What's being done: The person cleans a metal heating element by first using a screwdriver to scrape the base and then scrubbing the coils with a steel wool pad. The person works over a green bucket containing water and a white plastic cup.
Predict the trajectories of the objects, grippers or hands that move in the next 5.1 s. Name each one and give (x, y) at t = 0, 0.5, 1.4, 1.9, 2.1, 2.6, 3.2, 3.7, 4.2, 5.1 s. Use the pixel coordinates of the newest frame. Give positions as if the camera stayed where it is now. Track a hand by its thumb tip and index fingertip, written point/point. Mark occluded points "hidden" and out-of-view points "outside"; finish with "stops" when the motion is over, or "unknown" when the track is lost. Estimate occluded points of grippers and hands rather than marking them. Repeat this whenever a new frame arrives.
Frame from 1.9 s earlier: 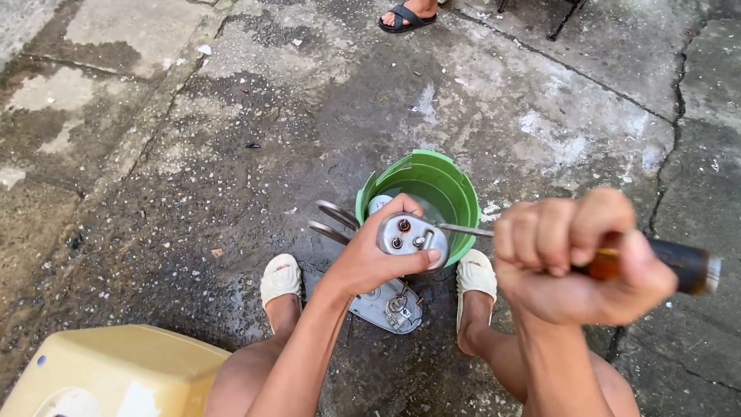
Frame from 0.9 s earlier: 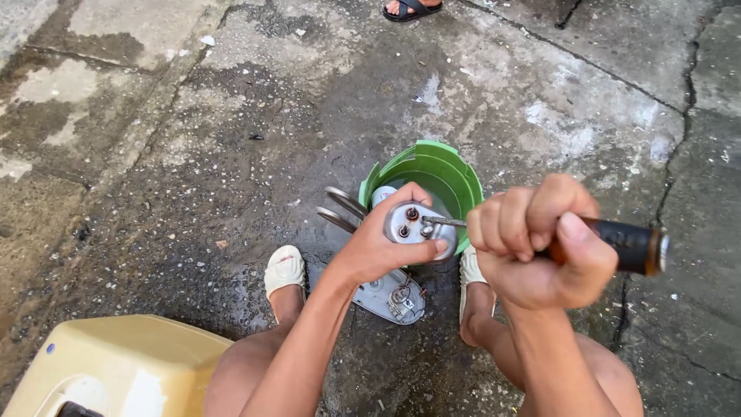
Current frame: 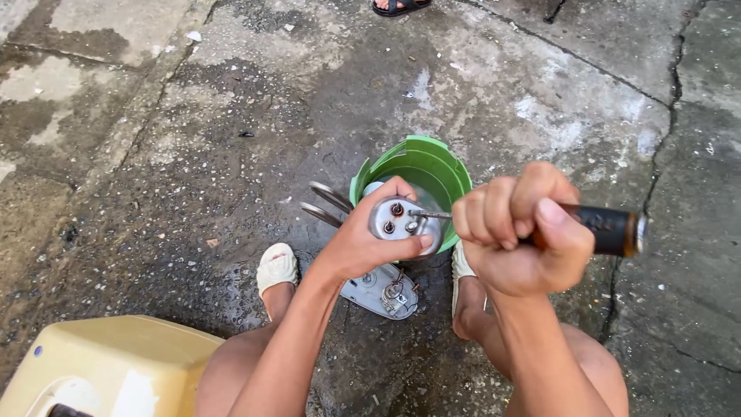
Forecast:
metal heating element: (391, 221) (389, 221) (397, 233) (405, 234) (409, 237) (406, 237) (400, 230) (398, 228) (398, 218) (405, 220)
black and orange screwdriver: (535, 225) (615, 235) (541, 224) (546, 224) (544, 232) (570, 227) (592, 241) (538, 251) (522, 244) (537, 249)
left hand: (422, 245)/(411, 213) (418, 242)/(407, 209) (411, 256)/(411, 218) (420, 256)/(419, 220) (426, 258)/(421, 223) (425, 259)/(420, 226) (424, 248)/(410, 222) (429, 250)/(416, 222) (434, 242)/(414, 204) (445, 248)/(430, 213)
right hand: (537, 208)/(531, 227) (698, 232)/(650, 249) (557, 202)/(544, 224) (564, 201)/(553, 223) (560, 209)/(547, 234) (588, 205)/(572, 230) (626, 225)/(602, 244) (533, 239)/(528, 254) (515, 231)/(510, 245) (530, 236)/(525, 250)

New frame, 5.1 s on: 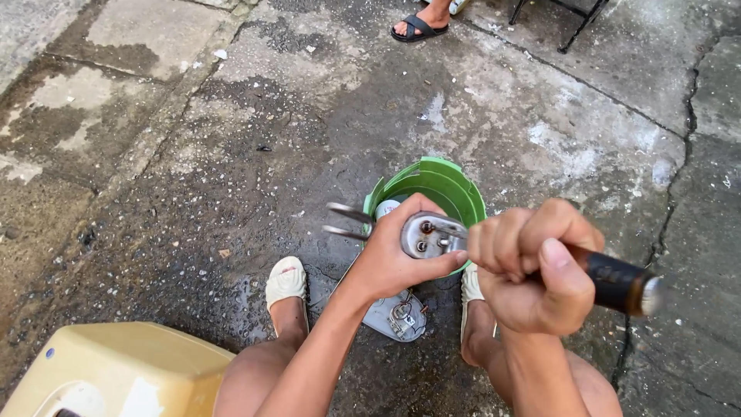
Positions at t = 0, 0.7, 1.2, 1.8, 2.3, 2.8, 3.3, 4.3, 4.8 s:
metal heating element: (419, 234) (415, 232) (411, 239) (305, 175) (313, 190) (327, 162) (332, 187) (326, 189) (322, 186)
black and orange screwdriver: (550, 264) (551, 260) (550, 234) (417, 184) (404, 224) (428, 162) (443, 169) (459, 220) (433, 232)
left hand: (457, 262)/(443, 228) (450, 258)/(436, 227) (455, 263)/(417, 224) (327, 177)/(306, 178) (337, 192)/(313, 189) (353, 147)/(321, 160) (351, 165)/(323, 180) (344, 165)/(320, 179) (339, 166)/(314, 179)
right hand: (544, 251)/(538, 265) (542, 248)/(533, 262) (565, 200)/(553, 214) (417, 202)/(438, 196) (418, 252)/(424, 250) (434, 182)/(436, 166) (449, 171)/(454, 148) (485, 206)/(494, 214) (454, 222)/(463, 216)

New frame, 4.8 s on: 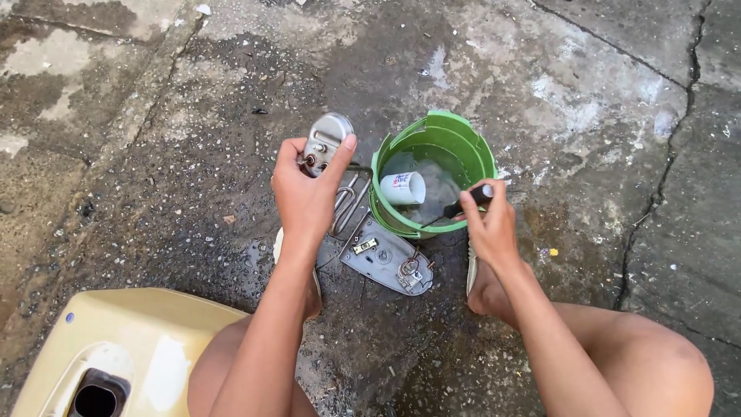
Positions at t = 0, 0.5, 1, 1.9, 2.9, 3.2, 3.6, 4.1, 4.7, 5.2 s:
metal heating element: (336, 162) (337, 160) (335, 159) (315, 150) (304, 137) (298, 140) (305, 133) (326, 124) (329, 139) (383, 145)
black and orange screwdriver: (456, 207) (439, 214) (443, 212) (434, 296) (393, 286) (387, 261) stops
steel wool pad: hidden hidden hidden hidden hidden hidden hidden hidden (457, 133) (448, 155)
left hand: (354, 140)/(325, 154) (358, 136)/(326, 152) (357, 136)/(325, 151) (331, 132)/(305, 142) (319, 131)/(297, 132) (305, 129)/(288, 135) (335, 136)/(300, 129) (355, 127)/(326, 122) (357, 123)/(320, 133) (408, 162)/(374, 138)
right hand: (466, 193)/(474, 187) (430, 212)/(441, 200) (437, 209)/(448, 198) (445, 299)/(448, 299) (399, 276)/(403, 275) (395, 263)/(389, 257) (440, 223)/(442, 219) (449, 224)/(449, 229) (447, 138)/(452, 118) (442, 163)/(442, 146)

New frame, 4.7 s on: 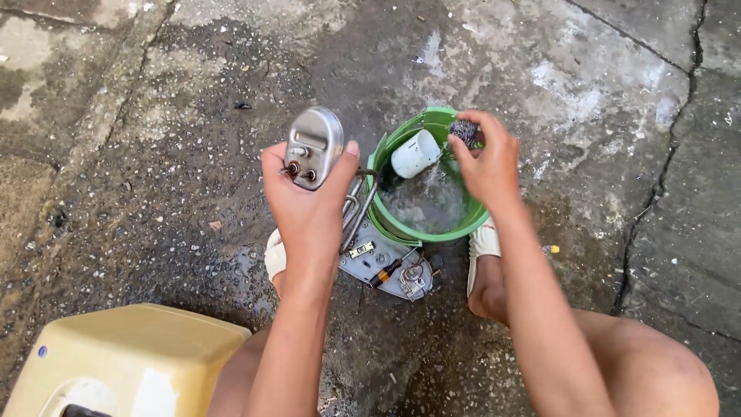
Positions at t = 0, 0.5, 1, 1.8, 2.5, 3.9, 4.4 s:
metal heating element: (324, 162) (387, 162) (407, 167) (413, 183) (411, 185) (423, 187) (406, 176)
steel wool pad: (465, 133) (458, 160) (451, 156) (451, 148) (440, 149) (460, 130) (449, 153)
left hand: (358, 143)/(313, 155) (418, 181)/(377, 152) (432, 187)/(407, 152) (437, 161)/(416, 141) (427, 159)/(405, 142) (451, 168)/(395, 108) (395, 114)/(383, 102)
right hand: (455, 138)/(460, 116) (451, 170)/(450, 149) (447, 171)/(444, 132) (436, 150)/(443, 130) (425, 148)/(429, 130) (460, 122)/(449, 104) (433, 154)/(432, 128)

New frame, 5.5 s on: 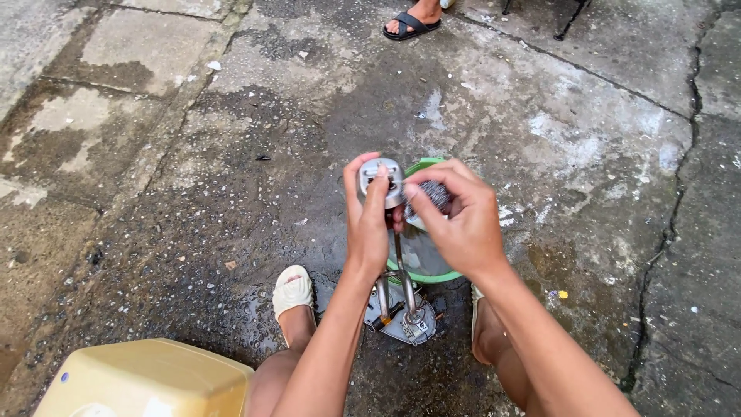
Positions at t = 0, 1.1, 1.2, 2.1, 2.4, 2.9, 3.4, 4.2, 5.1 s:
metal heating element: (389, 222) (387, 244) (390, 240) (389, 242) (390, 241) (388, 244) (398, 224) (390, 216) (385, 209)
steel wool pad: (430, 198) (431, 203) (428, 209) (433, 198) (430, 199) (428, 200) (447, 178) (445, 185) (427, 213)
left hand: (381, 167)/(378, 154) (379, 181)/(398, 168) (380, 178)/(399, 167) (378, 180)/(397, 173) (378, 180)/(397, 172) (373, 180)/(392, 173) (391, 184)/(373, 170) (416, 202)/(392, 183) (408, 204)/(399, 181)
right hand: (411, 186)/(407, 178) (411, 189)/(409, 184) (402, 203)/(402, 199) (410, 187)/(409, 186) (408, 189)/(409, 187) (403, 191)/(403, 189) (432, 170)/(429, 160) (433, 193)/(432, 167) (408, 205)/(406, 196)

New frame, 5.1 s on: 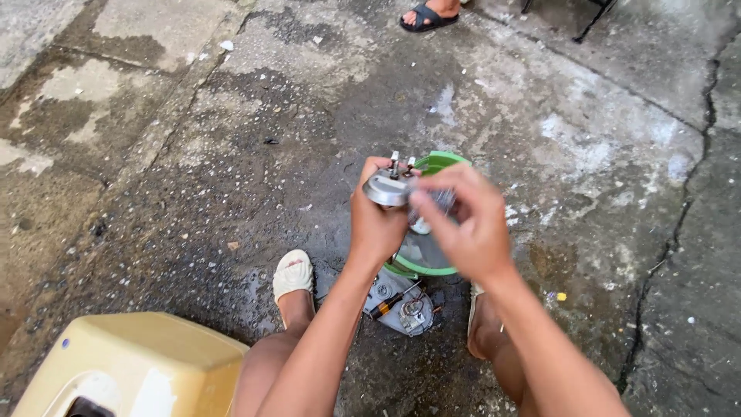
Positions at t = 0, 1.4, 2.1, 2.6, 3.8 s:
steel wool pad: (434, 203) (445, 178) (428, 180) (427, 192) (445, 170)
left hand: (414, 193)/(406, 169) (405, 157)/(384, 167) (391, 161)/(384, 167) (390, 159)/(385, 166) (378, 158)/(360, 141)
right hand: (415, 193)/(413, 184) (429, 177)/(428, 162) (413, 175)/(412, 165) (407, 189)/(406, 180) (432, 169)/(431, 157)

